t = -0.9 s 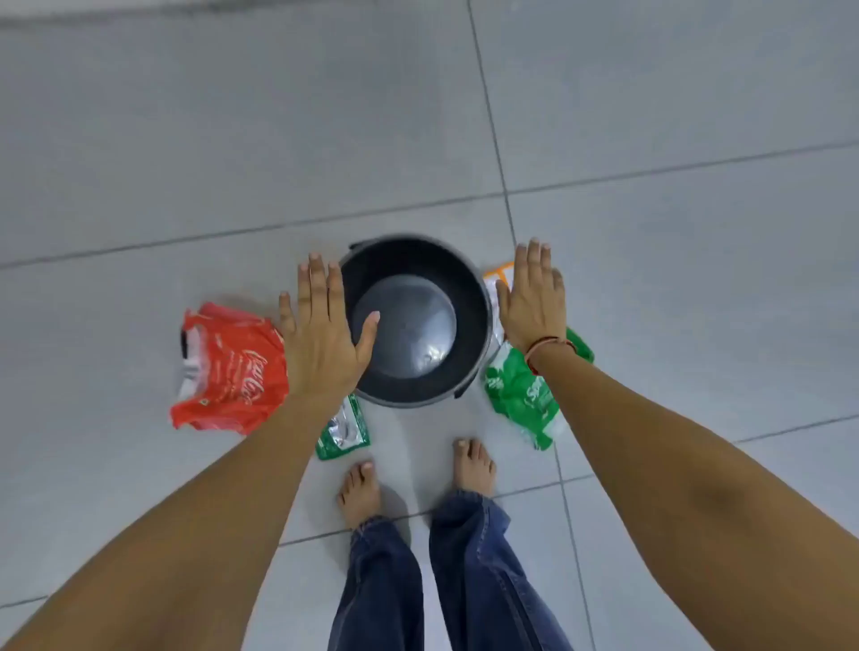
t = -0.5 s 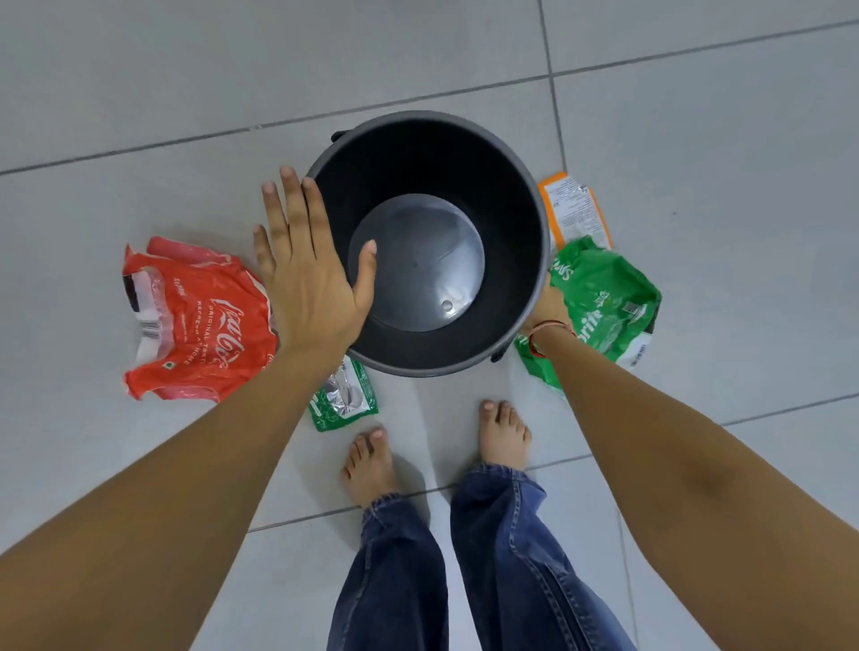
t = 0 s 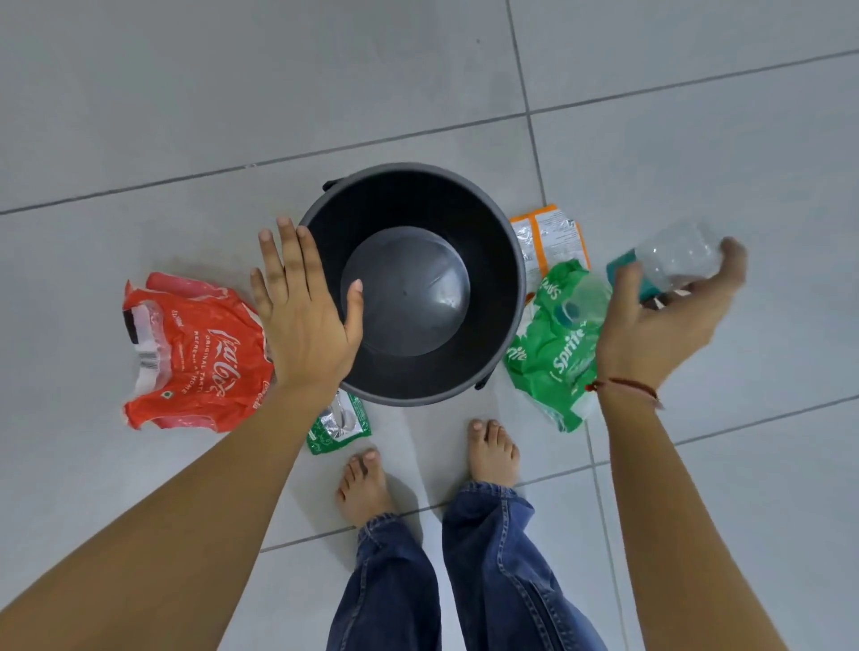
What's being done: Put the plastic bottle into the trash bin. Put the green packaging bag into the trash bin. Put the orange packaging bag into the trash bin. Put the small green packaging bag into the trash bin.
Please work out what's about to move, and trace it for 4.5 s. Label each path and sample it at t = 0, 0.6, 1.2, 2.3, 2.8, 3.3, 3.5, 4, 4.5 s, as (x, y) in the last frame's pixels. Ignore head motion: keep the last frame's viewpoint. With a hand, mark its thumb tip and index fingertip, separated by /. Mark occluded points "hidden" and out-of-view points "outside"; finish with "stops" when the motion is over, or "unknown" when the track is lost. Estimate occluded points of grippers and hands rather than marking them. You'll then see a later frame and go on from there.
clear plastic bottle with teal label: (644, 271) (379, 274) (379, 274) hidden hidden hidden hidden hidden hidden
green Sprite packaging bag: (557, 346) (572, 332) (600, 297) (377, 257) stops
orange and white snack bag: (549, 243) (549, 243) (549, 243) (549, 243) (536, 243) (372, 254) (399, 275) (423, 323) (423, 323)
small green and silver packet: (337, 421) (337, 421) (337, 421) (337, 421) (337, 421) (337, 421) (337, 421) (337, 421) (314, 461)
left hand: (355, 278)/(296, 229) (352, 276)/(297, 227) (347, 274)/(299, 226) (341, 266)/(294, 223) (343, 264)/(293, 221) (305, 271)/(288, 225) (317, 281)/(292, 228) (301, 432)/(269, 435) (307, 469)/(308, 483)
right hand: (605, 288)/(675, 270) (515, 328)/(583, 334) (567, 307)/(578, 288) (536, 231)/(565, 218) (478, 389)/(509, 368) (417, 296)/(399, 241) (387, 310)/(403, 267) (439, 258)/(457, 217) (459, 242)/(491, 190)

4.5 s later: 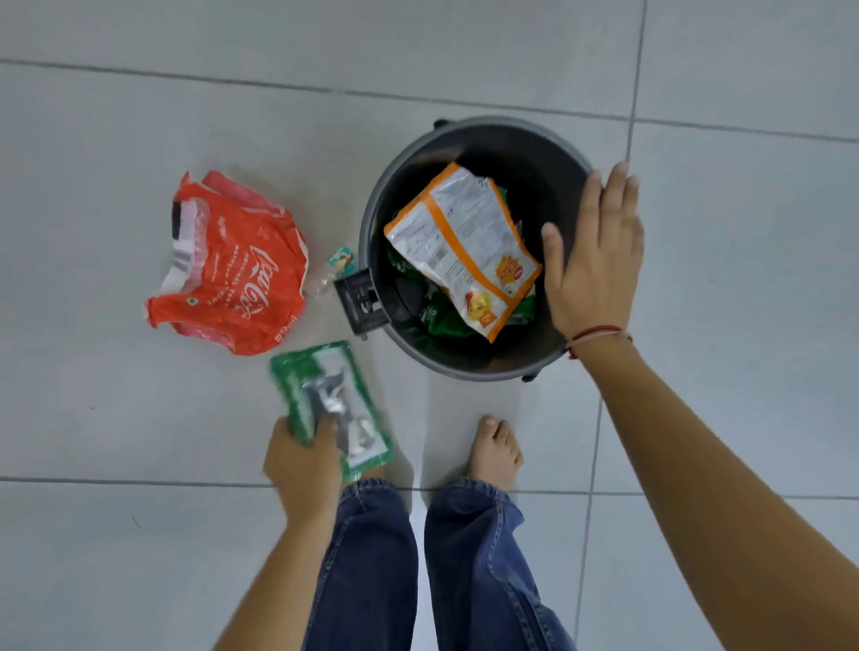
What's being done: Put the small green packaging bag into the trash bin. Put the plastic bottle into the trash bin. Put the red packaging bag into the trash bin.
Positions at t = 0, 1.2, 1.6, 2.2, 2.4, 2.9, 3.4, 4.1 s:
small green and silver packet: (331, 407) (436, 258) (436, 258) (436, 258) (436, 258) (436, 258) (436, 258) hidden
clear plastic bottle with teal label: (336, 268) (336, 268) (378, 251) (436, 227) (487, 273) stops
red Coca-Cola packaging bag: (231, 264) (231, 264) (231, 264) (231, 264) (231, 264) (234, 257) (224, 266) (432, 239)
left hand: (324, 412)/(321, 426) (293, 205)/(297, 191) unknown
right hand: (554, 220)/(603, 175) (563, 222)/(601, 177) (563, 221)/(603, 177) (562, 222)/(601, 179) (566, 224)/(602, 177) (567, 223)/(606, 176) (563, 225)/(603, 177) (575, 225)/(600, 180)

